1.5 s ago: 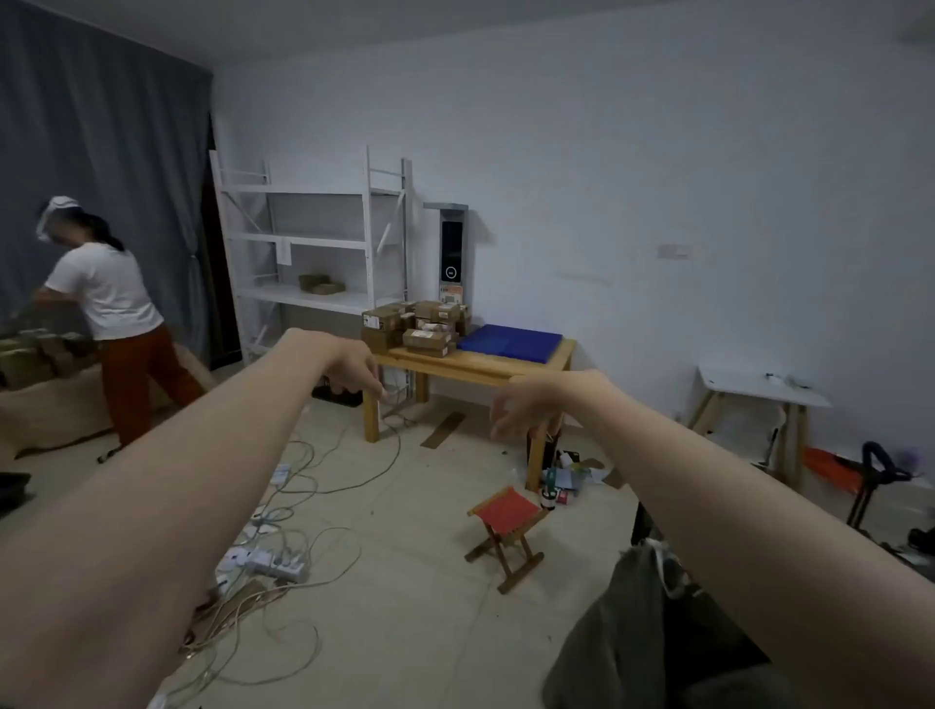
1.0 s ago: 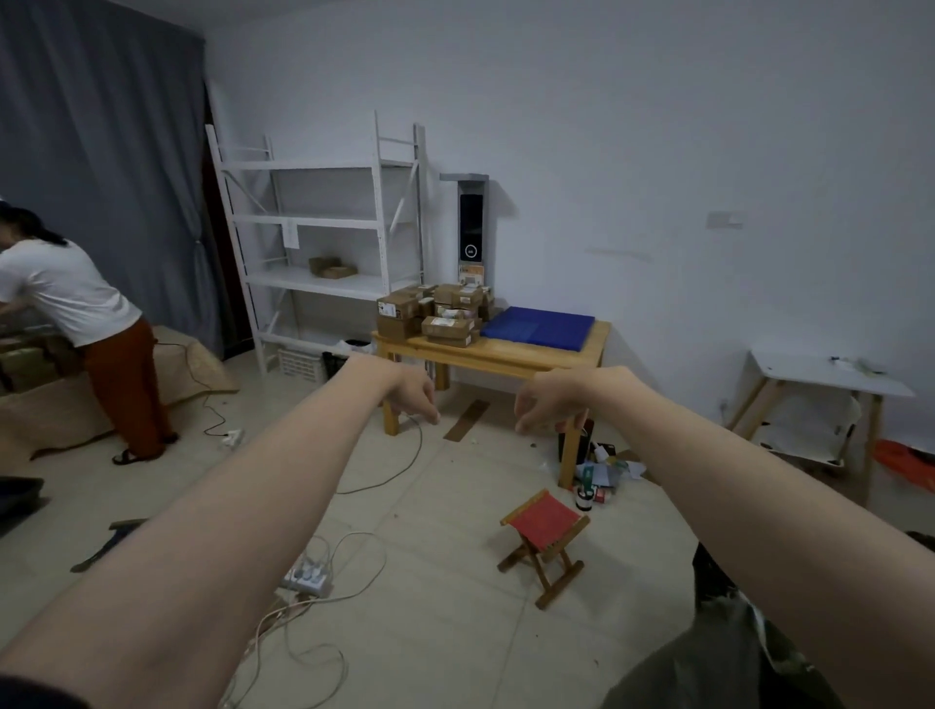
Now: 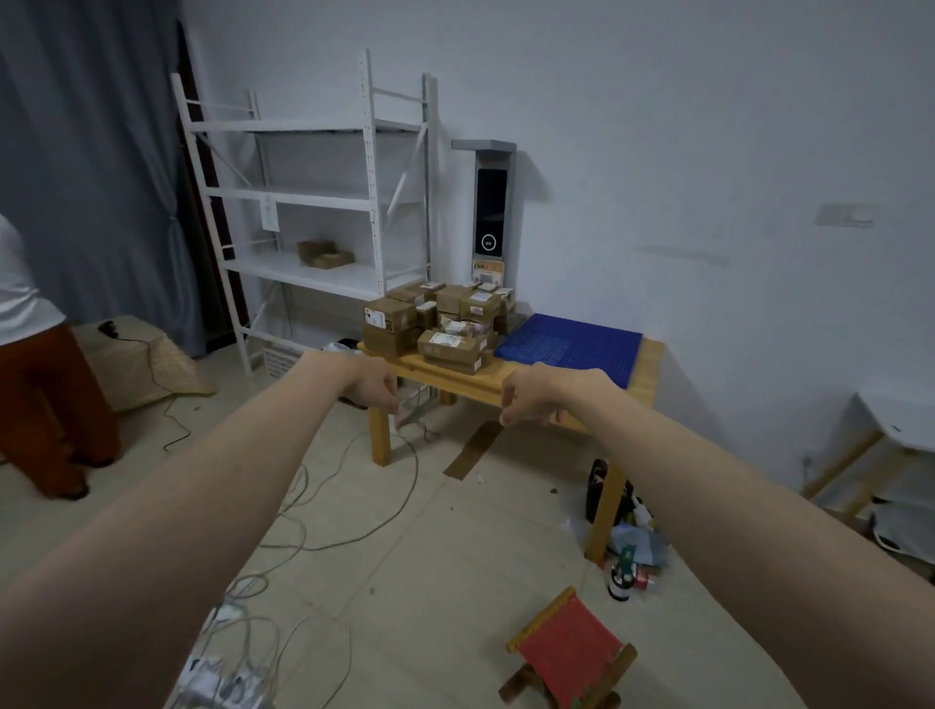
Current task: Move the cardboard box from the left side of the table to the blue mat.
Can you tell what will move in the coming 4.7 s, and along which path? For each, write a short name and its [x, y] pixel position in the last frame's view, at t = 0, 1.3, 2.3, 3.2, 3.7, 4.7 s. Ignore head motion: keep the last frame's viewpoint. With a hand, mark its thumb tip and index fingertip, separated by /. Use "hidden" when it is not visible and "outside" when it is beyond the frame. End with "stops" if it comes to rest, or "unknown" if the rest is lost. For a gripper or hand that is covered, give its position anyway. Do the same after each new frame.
wide cardboard box with blue-marked white label: [481, 306] [481, 306] [481, 306] [481, 302] [488, 303] [543, 306]
left hand: [402, 409]/[392, 407] [432, 258]/[430, 257] [468, 274]/[464, 273] [476, 283]/[468, 281] [483, 286]/[482, 285] [526, 305]/[539, 296]
right hand: [501, 418]/[505, 408] [478, 261]/[481, 259] [491, 280]/[496, 281] [489, 297]/[498, 304] [497, 298]/[501, 304] [540, 305]/[552, 312]

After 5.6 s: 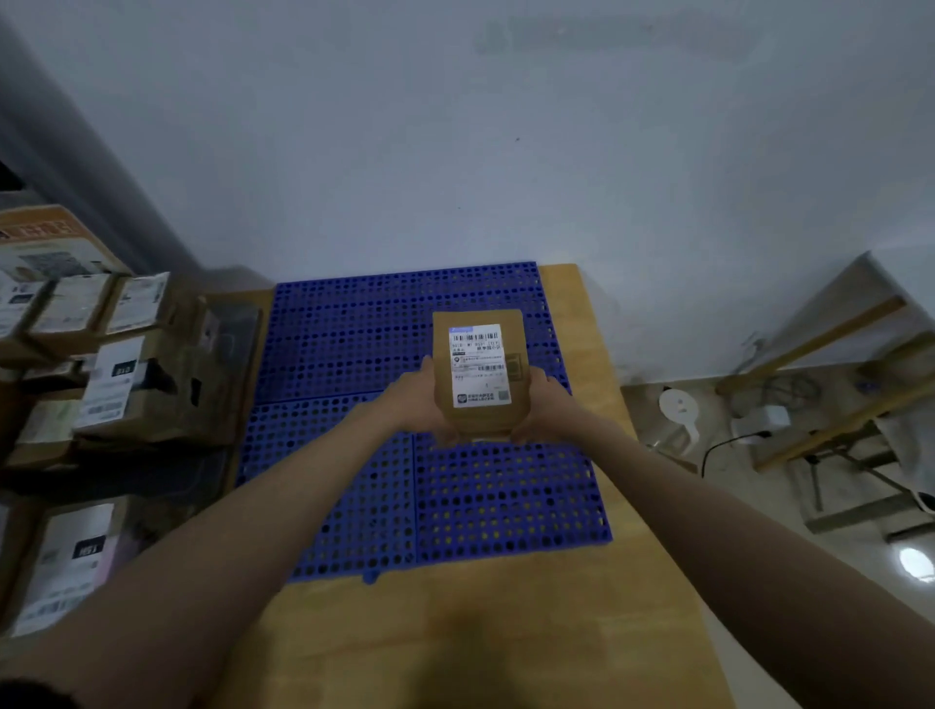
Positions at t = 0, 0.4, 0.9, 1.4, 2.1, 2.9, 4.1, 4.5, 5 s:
wide cardboard box with blue-marked white label: [479, 374] [500, 306] [509, 278] stops
plain-topped cardboard box: outside outside outside outside outside outside outside [35, 468] [337, 389]
left hand: [462, 442]/[434, 349] [487, 354]/[454, 288] [500, 315]/[471, 263] [503, 315]/[467, 268] [421, 372]/[402, 349] [69, 556]/[43, 534] outside outside [306, 463]/[309, 394]
right hand: [510, 445]/[525, 377] [529, 356]/[541, 303] [535, 310]/[541, 273] [534, 313]/[551, 273] [508, 355]/[502, 324] [210, 496]/[234, 456] outside outside/[43, 491] [369, 451]/[375, 377]

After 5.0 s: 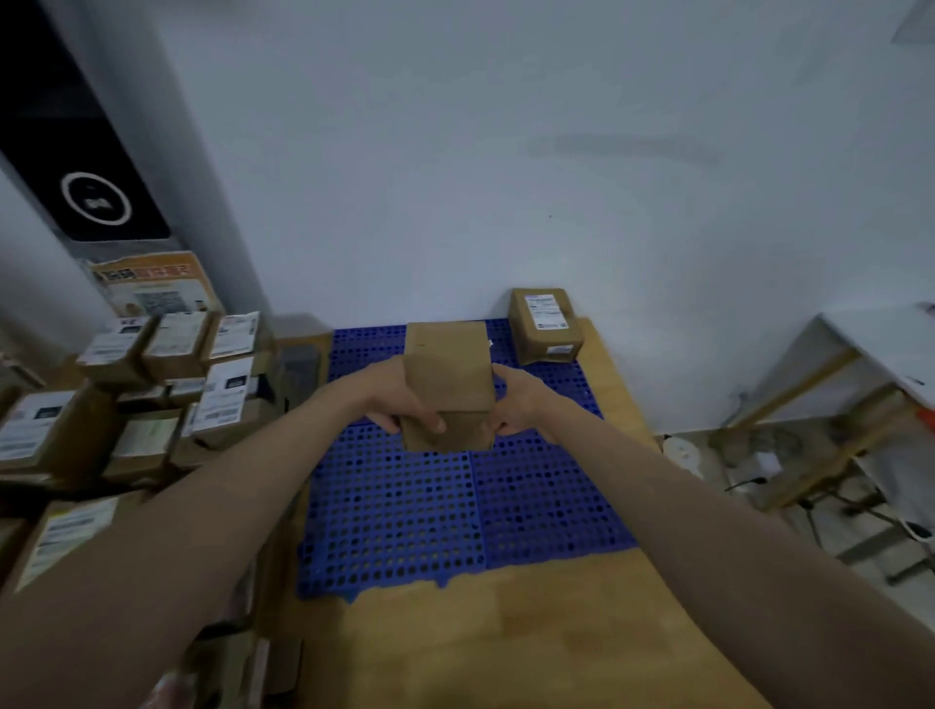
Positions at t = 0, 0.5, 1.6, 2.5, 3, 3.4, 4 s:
plain-topped cardboard box: [447, 384] [497, 355] [486, 323] stops
left hand: [449, 425]/[438, 379] [497, 386]/[465, 337] [491, 339]/[465, 313] [464, 353]/[454, 318] [399, 410]/[389, 386] [297, 486]/[281, 468] [115, 572]/[99, 544]
right hand: [485, 425]/[479, 373] [535, 382]/[524, 340] [516, 333]/[516, 323] [511, 339]/[506, 323] [458, 395]/[442, 372] [368, 450]/[356, 434] [232, 516]/[235, 501]

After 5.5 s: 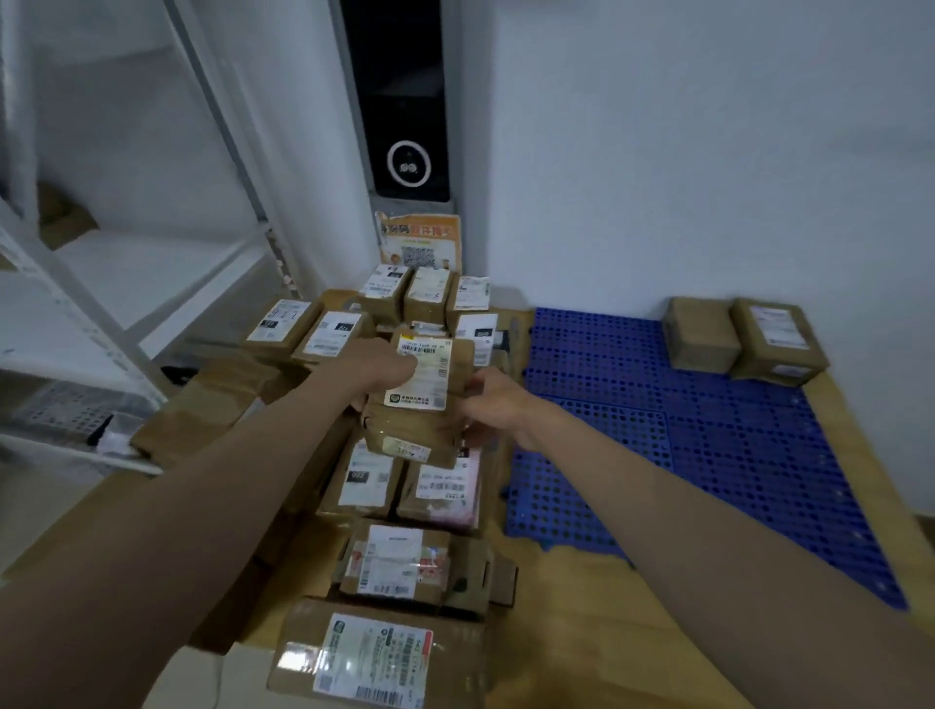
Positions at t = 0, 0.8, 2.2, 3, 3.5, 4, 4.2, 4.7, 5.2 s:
cardboard box with yellowish label: [419, 392] [679, 375] [644, 324] stops
left hand: [414, 356]/[391, 377] [680, 415]/[648, 363] [644, 339]/[624, 312] [641, 337]/[615, 302] [629, 368]/[630, 344] [604, 398]/[593, 376] [572, 417]/[555, 402] [411, 442]/[400, 425] [264, 473]/[265, 439]
right hand: [435, 411]/[444, 392] [722, 408]/[706, 371] [675, 339]/[677, 326] [675, 334]/[678, 315] [702, 358]/[689, 342] [689, 384]/[657, 359] [654, 394]/[631, 374] [486, 413]/[479, 401] [337, 471]/[343, 469]

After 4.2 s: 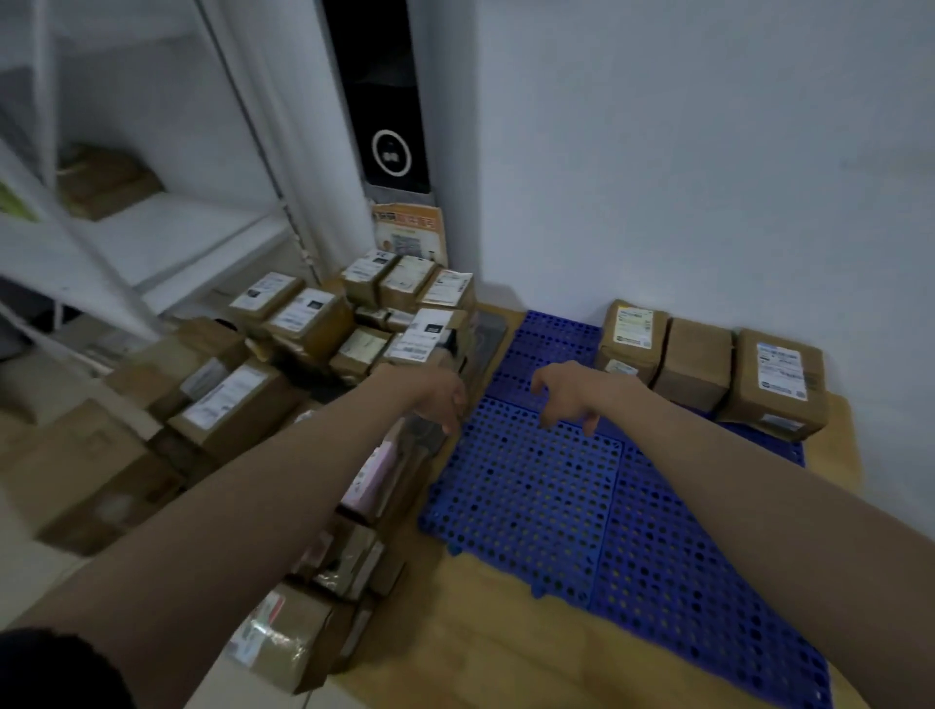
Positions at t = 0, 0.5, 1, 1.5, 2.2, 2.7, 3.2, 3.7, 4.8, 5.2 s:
narrow cardboard box with white label: [234, 406] [234, 406] [234, 406] [239, 399] [250, 401] [306, 353] [487, 384] [559, 382] [571, 344] [579, 328]
left hand: [455, 427]/[454, 409] [295, 422]/[300, 404] [187, 425]/[201, 395] [200, 436]/[215, 393] [228, 424]/[220, 365] [242, 391]/[295, 329] [437, 431]/[477, 373] [536, 429]/[541, 365] [555, 363]/[550, 336] [561, 346]/[561, 325]
right hand: [545, 420]/[538, 395] [365, 408]/[373, 395] [241, 435]/[252, 435] [217, 429]/[236, 444] [221, 423]/[256, 418] [275, 406]/[296, 390] [465, 452]/[480, 420] [570, 431]/[581, 397] [586, 365]/[591, 360] [595, 350]/[599, 350]

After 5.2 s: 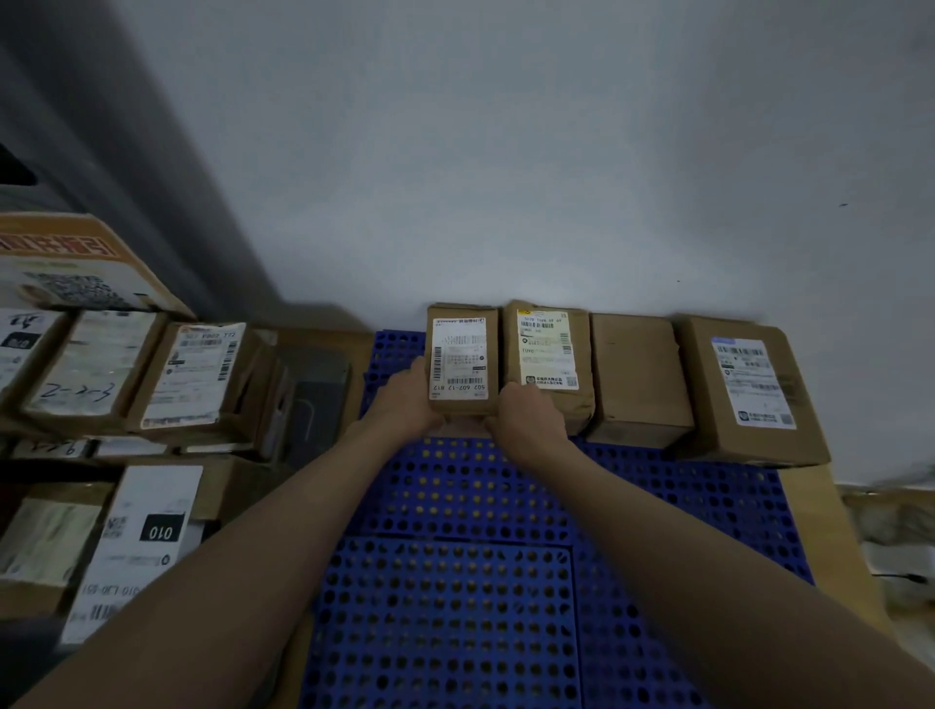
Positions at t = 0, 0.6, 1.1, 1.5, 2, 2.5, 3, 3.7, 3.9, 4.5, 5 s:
long taped box with red-marked label: outside outside outside outside outside outside outside outside outside outside [376, 645]
left hand: [442, 419]/[433, 372] [400, 526]/[391, 459] outside outside outside outside outside unknown
right hand: [499, 417]/[504, 415] [471, 518]/[477, 473] outside outside outside outside outside unknown

